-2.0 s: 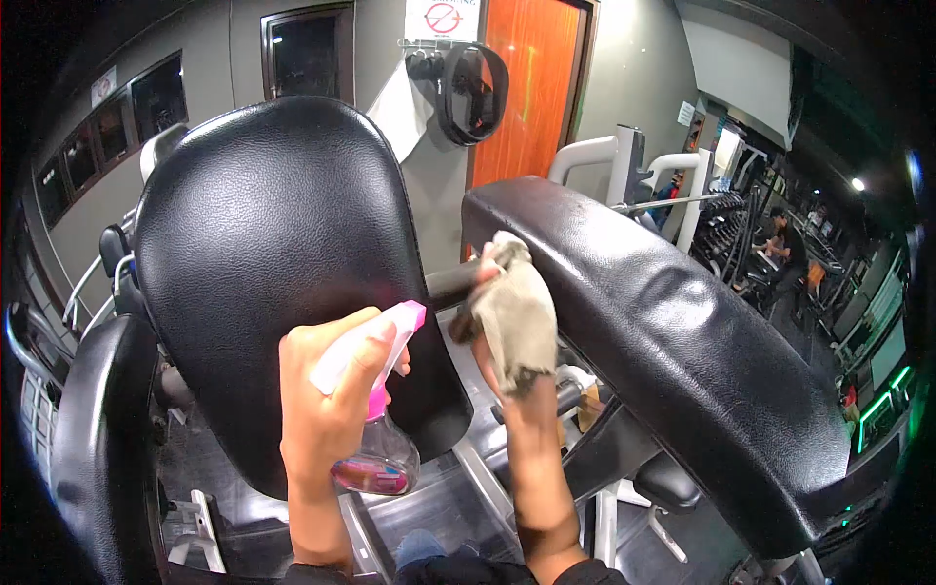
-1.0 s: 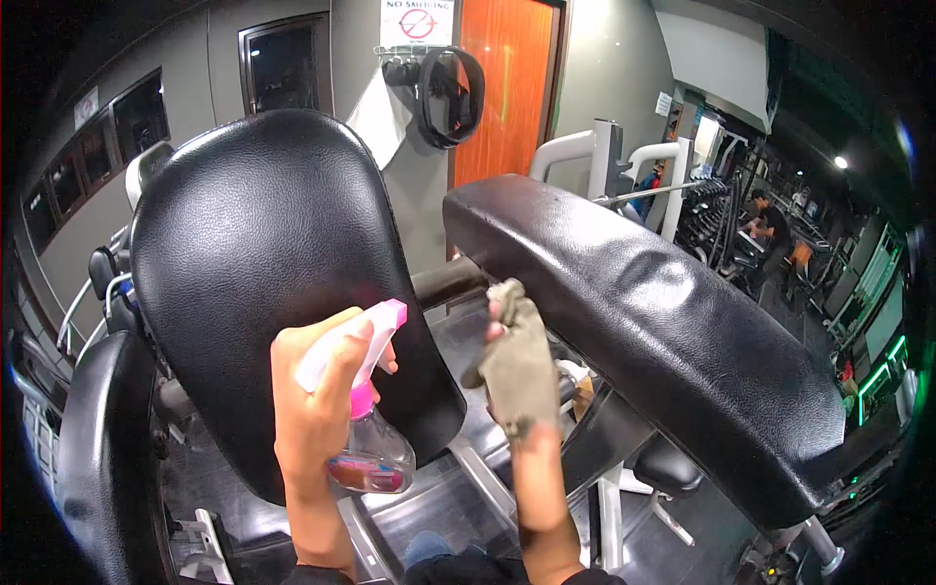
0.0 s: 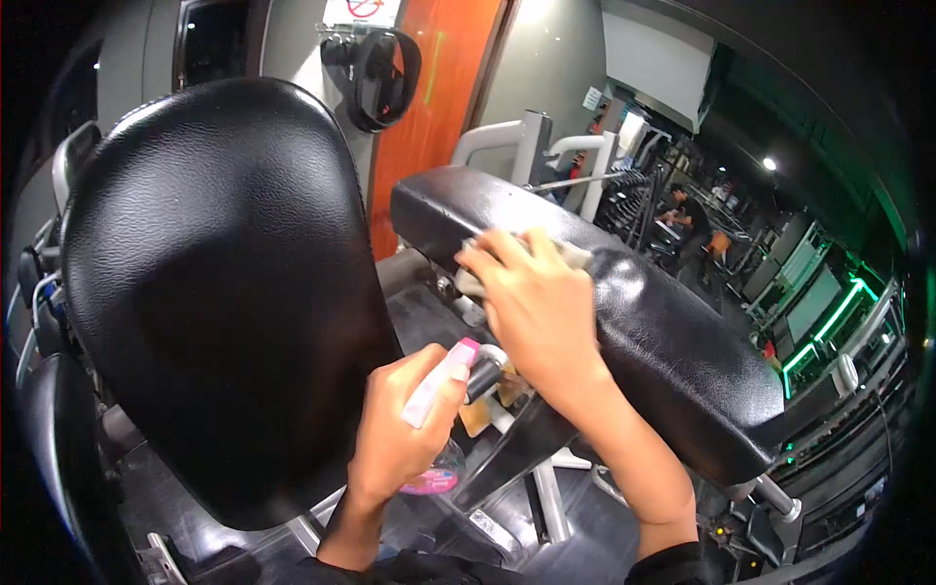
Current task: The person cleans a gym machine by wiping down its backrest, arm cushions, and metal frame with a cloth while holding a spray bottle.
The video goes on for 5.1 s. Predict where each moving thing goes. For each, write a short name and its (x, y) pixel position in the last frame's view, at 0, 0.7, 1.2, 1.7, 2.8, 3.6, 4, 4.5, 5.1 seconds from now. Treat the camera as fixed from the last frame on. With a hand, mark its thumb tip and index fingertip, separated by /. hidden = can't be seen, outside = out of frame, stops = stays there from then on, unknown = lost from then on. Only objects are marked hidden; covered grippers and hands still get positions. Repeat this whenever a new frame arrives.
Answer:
clear spray bottle with pink trigger head: (436, 427) (439, 418) (440, 419) (432, 434) (518, 469) (543, 485) (553, 486) (534, 481) (449, 438)
gray-green cleaning cloth: (515, 263) (531, 292) (628, 398) (585, 343) (681, 421) (664, 425) (734, 492) (708, 496) (517, 458)
left hand: (462, 371)/(452, 392) (466, 402)/(457, 394) (465, 402)/(457, 396) (445, 384)/(450, 404) (538, 409)/(543, 425) (575, 423)/(569, 437) (589, 428)/(575, 443) (560, 429)/(556, 438) (469, 368)/(459, 400)
right hand: (485, 284)/(484, 270) (523, 309)/(513, 279) (631, 419)/(620, 400) (605, 360)/(592, 341) (682, 449)/(683, 408) (659, 451)/(666, 410) (725, 497)/(754, 470) (700, 501)/(728, 478) (538, 429)/(543, 414)

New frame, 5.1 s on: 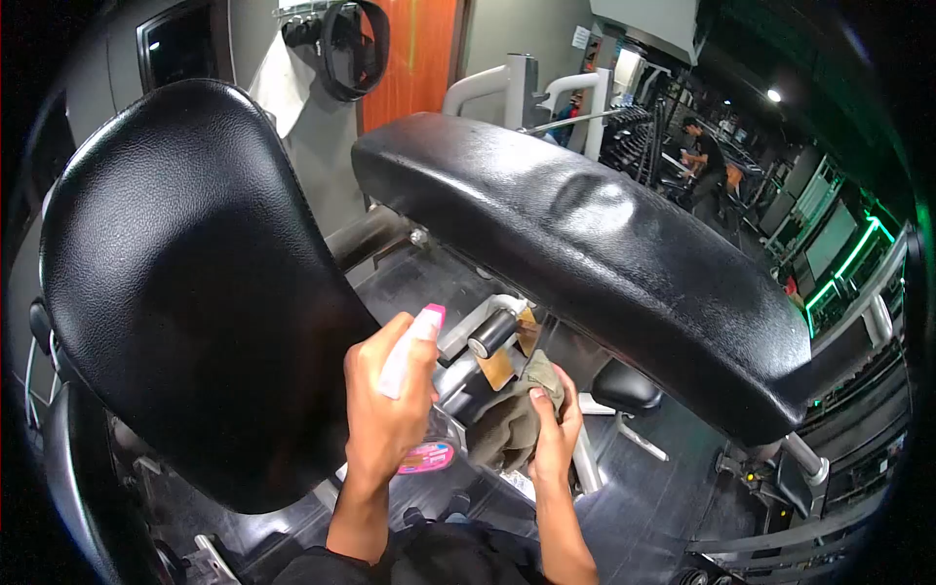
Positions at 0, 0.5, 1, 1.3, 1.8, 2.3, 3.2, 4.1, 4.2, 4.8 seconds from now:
clear spray bottle with pink trigger head: (420, 402) (384, 386) (388, 390) (389, 396) (434, 430) (476, 421) (554, 434) (581, 445) (573, 440) (520, 415)
gray-green cleaning cloth: (518, 415) (430, 296) (496, 359) (474, 340) (509, 363) (627, 420) (640, 409) (724, 469) (702, 465) (594, 422)
left hand: (431, 325)/(430, 361) (403, 355)/(400, 362) (410, 370)/(407, 367) (412, 370)/(405, 375) (450, 381)/(460, 399) (490, 371)/(503, 391) (576, 392)/(576, 416) (608, 408)/(601, 428) (599, 403)/(595, 420) (542, 373)/(543, 389)
right hand: (536, 383)/(543, 365) (454, 261)/(429, 260) (530, 329)/(500, 303) (503, 295)/(469, 288) (537, 319)/(502, 311) (613, 418)/(638, 408) (635, 415)/(645, 396) (731, 463)/(755, 464) (712, 460)/(737, 461) (584, 425)/(604, 409)

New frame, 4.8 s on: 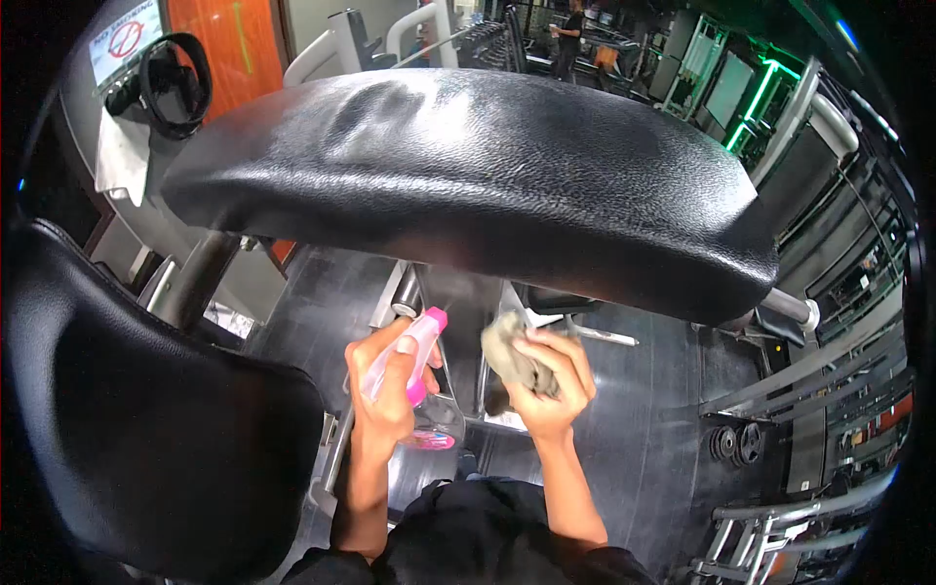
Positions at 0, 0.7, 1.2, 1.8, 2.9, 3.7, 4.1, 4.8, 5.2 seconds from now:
clear spray bottle with pink trigger head: (414, 388) (350, 413) (348, 414) (350, 415) (372, 431) (376, 440) (376, 442) (374, 457) (385, 441)
gray-green cleaning cloth: (515, 355) (451, 301) (415, 300) (454, 312) (467, 374) (459, 381) (450, 308) (449, 363) (488, 374)
left hand: (407, 333)/(435, 344) (329, 371)/(372, 368) (336, 373)/(369, 377) (344, 384)/(370, 381) (368, 394)/(391, 397) (376, 406)/(391, 416) (379, 411)/(394, 419) (375, 425)/(392, 435) (382, 411)/(398, 424)
right hand: (507, 361)/(519, 338) (464, 307)/(454, 274) (430, 310)/(415, 277) (477, 325)/(454, 298) (480, 385)/(472, 369) (464, 386)/(462, 369) (417, 359)/(408, 334) (452, 397)/(448, 387) (482, 391)/(471, 386)

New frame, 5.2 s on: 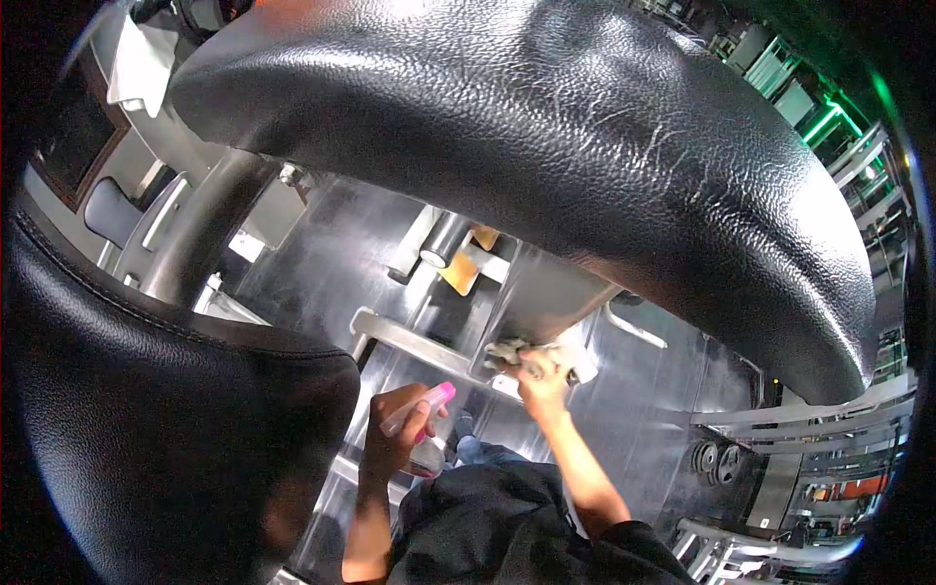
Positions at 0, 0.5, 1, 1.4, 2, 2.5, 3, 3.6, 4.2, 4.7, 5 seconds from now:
clear spray bottle with pink trigger head: (421, 431) (438, 432) (442, 450) (439, 483) outside outside outside (789, 530) (803, 480) (790, 516) (787, 521)
gray-green cleaning cloth: (526, 355) (532, 343) (495, 376) (536, 407) (527, 468) (611, 541) (793, 535) (896, 370) (858, 331) (857, 355) (823, 356)
left hand: (425, 398)/(436, 410) (447, 397)/(458, 409) (451, 414)/(472, 414) (422, 447)/(460, 433) outside/(536, 566) outside outside (840, 514)/(820, 498) (844, 480)/(820, 448) (826, 525)/(803, 485) (826, 520)/(800, 481)
right hand: (516, 372)/(507, 366) (509, 357)/(506, 358) (505, 393)/(494, 382) (546, 414)/(545, 385) (536, 428)/(500, 429) (612, 543)/(582, 535) (788, 546)/(804, 540) unknown

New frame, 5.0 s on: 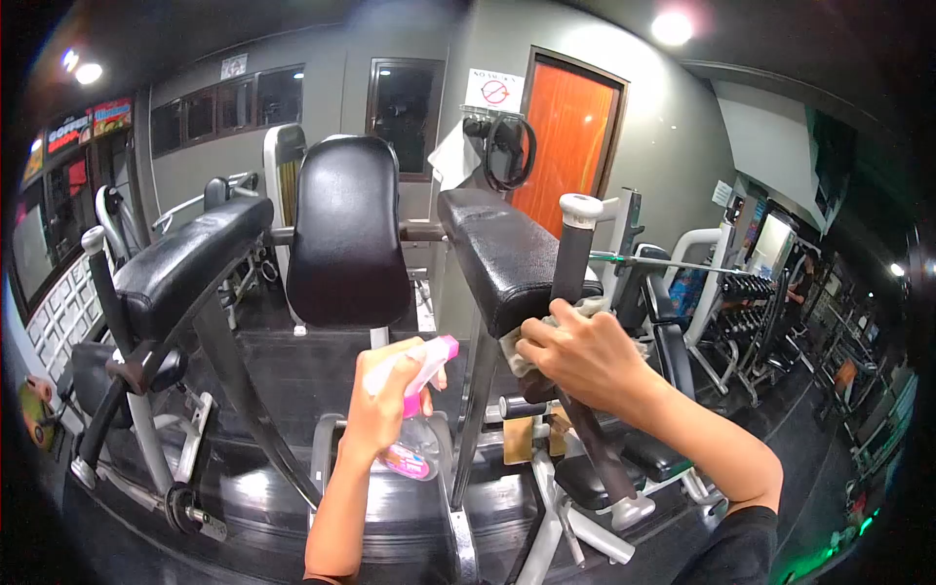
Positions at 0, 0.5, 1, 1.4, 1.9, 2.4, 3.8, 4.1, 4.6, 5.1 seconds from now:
clear spray bottle with pink trigger head: (412, 412) (451, 424) (492, 416) (495, 422) (507, 426) (502, 428) (470, 447) (443, 463) (423, 481) (396, 497)
gray-green cleaning cloth: (532, 339) (577, 342) (588, 327) (594, 303) (587, 368) (561, 413) (617, 376) (573, 367) (507, 353) (558, 375)
left hand: (415, 346)/(445, 362) (467, 362)/(486, 386) (484, 349)/(518, 360) (474, 358)/(511, 370) (488, 377)/(515, 391) (472, 372)/(501, 400) (453, 394)/(499, 398) (418, 414)/(470, 423) (395, 431)/(449, 445) (372, 446)/(425, 464)
right hand: (546, 349)/(546, 346) (600, 351)/(564, 341) (606, 327)/(584, 315) (604, 316)/(595, 294) (595, 382)/(581, 363) (553, 412)/(566, 391) (611, 392)/(614, 362) (573, 379)/(560, 356) (527, 358)/(522, 350) (580, 408)/(564, 400)

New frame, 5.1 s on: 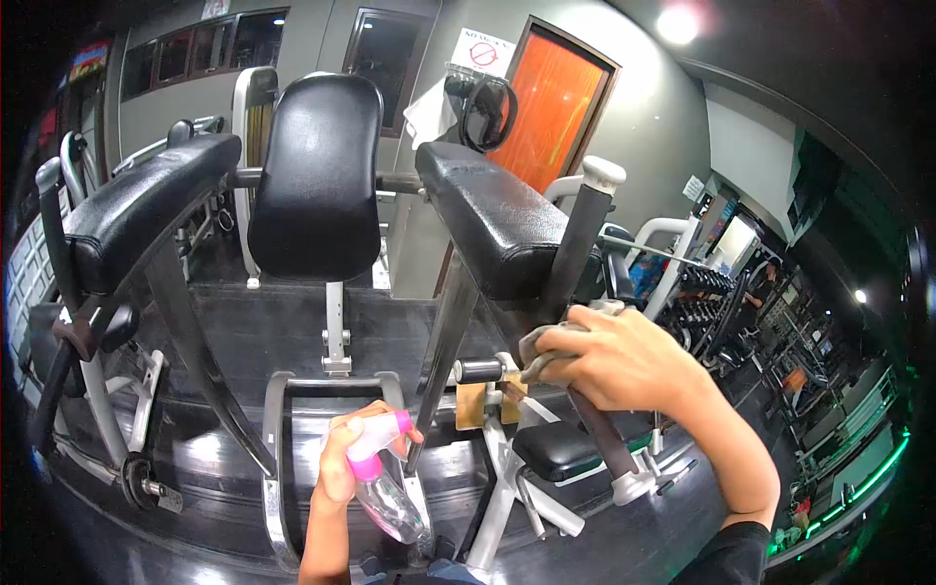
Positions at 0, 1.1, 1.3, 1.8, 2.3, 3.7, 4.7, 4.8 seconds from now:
clear spray bottle with pink trigger head: (376, 477) (427, 512) (432, 524) (475, 574) outside outside outside outside
gray-green cleaning cloth: (553, 345) (616, 422) (624, 441) (577, 499) (561, 390) (635, 472) (639, 469) (652, 455)
left hand: (349, 419)/(404, 437) (419, 460)/(455, 477) (417, 474)/(457, 482) (447, 538)/(481, 529) (448, 569)/(483, 548) outside/(504, 570) outside/(564, 570) outside/(564, 568)
right hand: (575, 381)/(557, 372) (637, 447)/(608, 422) (624, 456)/(613, 429) (605, 466)/(594, 433) (573, 400)/(557, 387) (633, 483)/(642, 458) (629, 472)/(647, 465) (646, 450)/(665, 433)

